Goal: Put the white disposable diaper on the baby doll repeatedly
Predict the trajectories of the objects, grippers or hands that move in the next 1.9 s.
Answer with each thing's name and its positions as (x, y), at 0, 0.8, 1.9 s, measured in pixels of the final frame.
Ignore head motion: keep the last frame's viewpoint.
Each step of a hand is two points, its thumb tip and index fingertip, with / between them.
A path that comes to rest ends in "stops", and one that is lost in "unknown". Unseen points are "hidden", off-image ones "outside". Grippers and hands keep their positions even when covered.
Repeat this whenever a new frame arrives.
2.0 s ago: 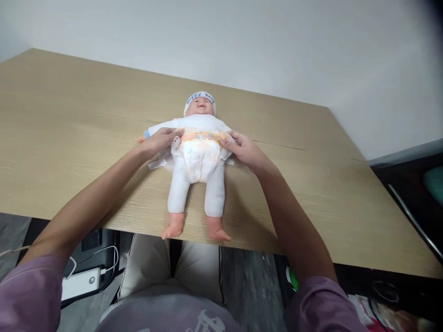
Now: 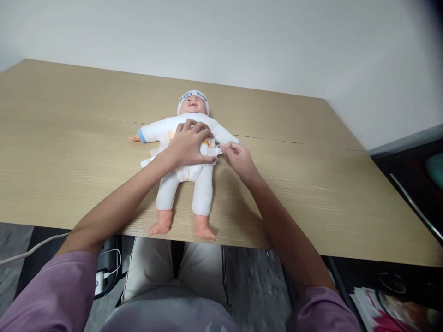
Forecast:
white disposable diaper: (192, 164) (190, 166) (185, 157)
left hand: (213, 160)/(212, 139) (210, 156)/(211, 134) (163, 148)/(164, 136)
right hand: (217, 143)/(226, 154) (212, 152)/(202, 140) (194, 129)/(188, 125)

